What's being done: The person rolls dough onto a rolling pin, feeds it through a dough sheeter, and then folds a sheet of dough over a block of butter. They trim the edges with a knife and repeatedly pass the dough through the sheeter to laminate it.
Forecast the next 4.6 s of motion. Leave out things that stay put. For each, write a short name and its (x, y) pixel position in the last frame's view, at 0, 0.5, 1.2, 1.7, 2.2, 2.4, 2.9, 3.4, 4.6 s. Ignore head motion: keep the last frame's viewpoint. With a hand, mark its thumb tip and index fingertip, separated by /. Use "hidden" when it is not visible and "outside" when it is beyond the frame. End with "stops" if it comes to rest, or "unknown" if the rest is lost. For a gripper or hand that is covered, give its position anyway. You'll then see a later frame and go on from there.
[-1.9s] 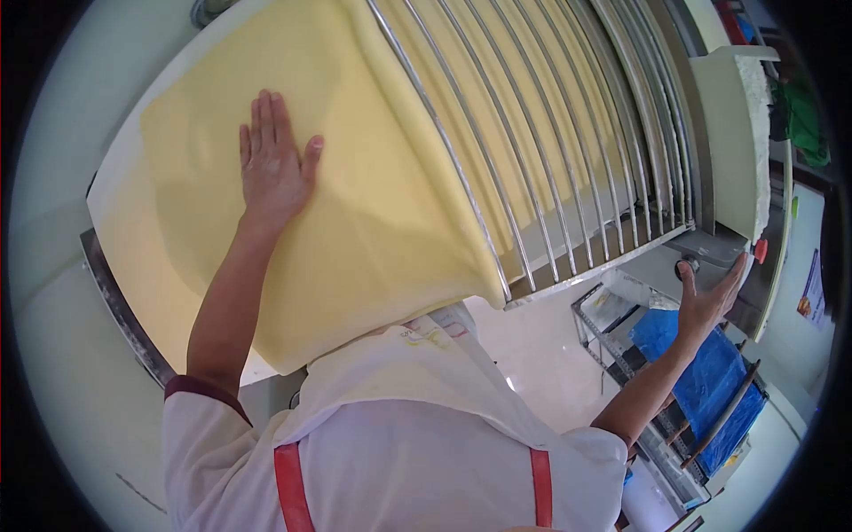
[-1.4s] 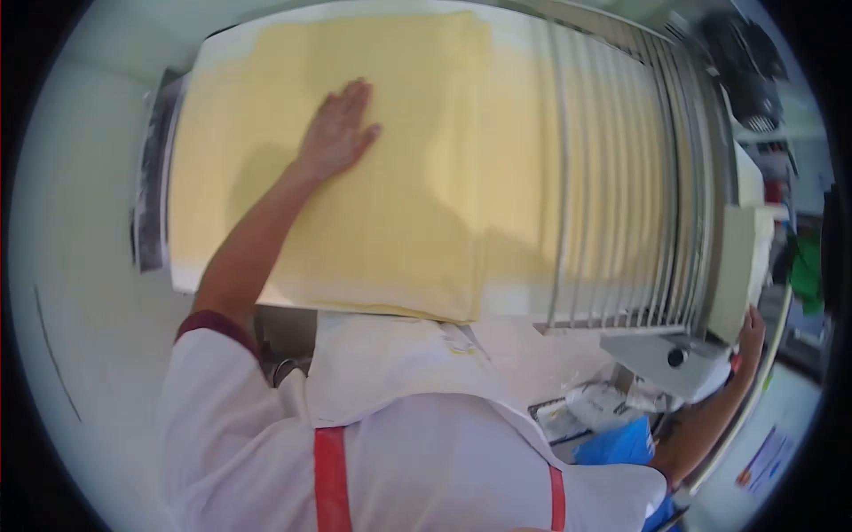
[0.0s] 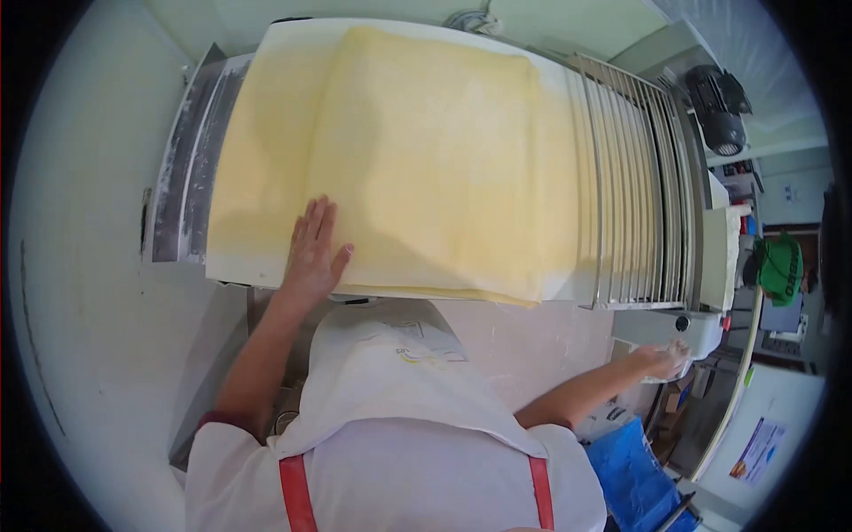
yellow dough sheet: (426, 166) (426, 166) (416, 151) (416, 144) (407, 109) (405, 110) (407, 97) (429, 102) (516, 145)
left hand: (347, 245)/(335, 206) (360, 106)/(356, 74) (397, 40)/(397, 33) (401, 39)/(401, 35) (396, 20)/(381, 26) (391, 19)/(369, 23) (360, 11)/(345, 27) (412, 7)/(411, 5) (545, 114)/(545, 89)
right hand: (672, 318)/(672, 311) (399, 239)/(395, 198) (410, 41)/(415, 36) (415, 43)/(421, 40) (419, 19)/(425, 23) (406, 34)/(413, 33) (375, 24)/(385, 22) (434, 72)/(450, 53) (556, 175)/(560, 149)

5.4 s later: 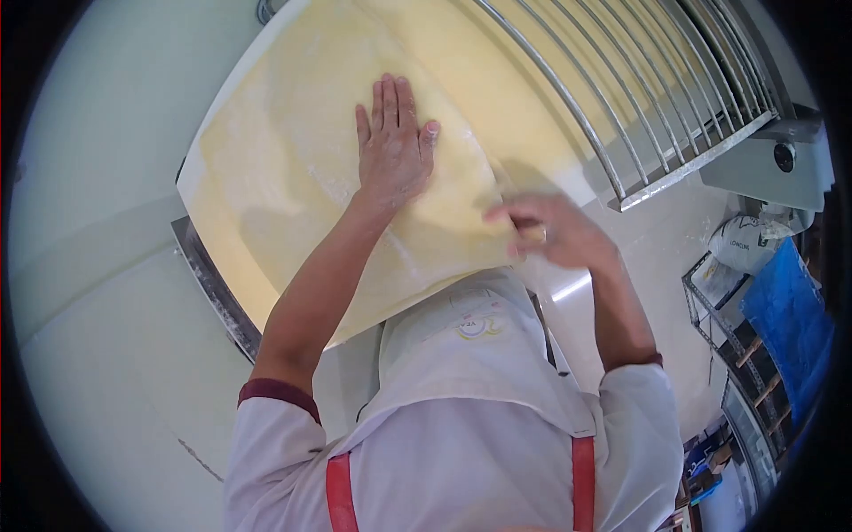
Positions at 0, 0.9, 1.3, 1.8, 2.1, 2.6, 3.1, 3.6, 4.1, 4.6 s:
yellow dough sheet: (359, 173) (337, 168) (358, 155) (337, 157) (312, 170) (274, 191) (314, 166) (322, 176) (311, 169) (322, 161)
left hand: (430, 130)/(403, 84) (248, 92)/(234, 76) outside outside unknown
right hand: (505, 246)/(493, 220) (470, 264)/(501, 235) (474, 241)/(501, 219) (468, 206)/(492, 173) unknown

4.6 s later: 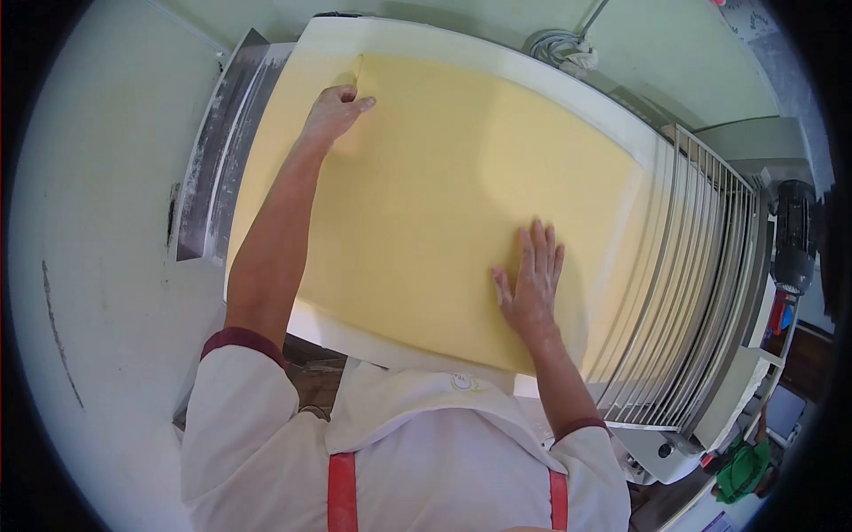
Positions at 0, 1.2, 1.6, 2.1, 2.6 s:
left hand: (371, 101)/(356, 109) (348, 72)/(348, 91) (328, 132)/(323, 145) (330, 203)/(316, 181) (578, 386)/(589, 369)
right hand: (499, 271)/(527, 230) (384, 113)/(407, 70) (355, 178)/(378, 129) (389, 287)/(393, 245) (741, 404)/(747, 392)

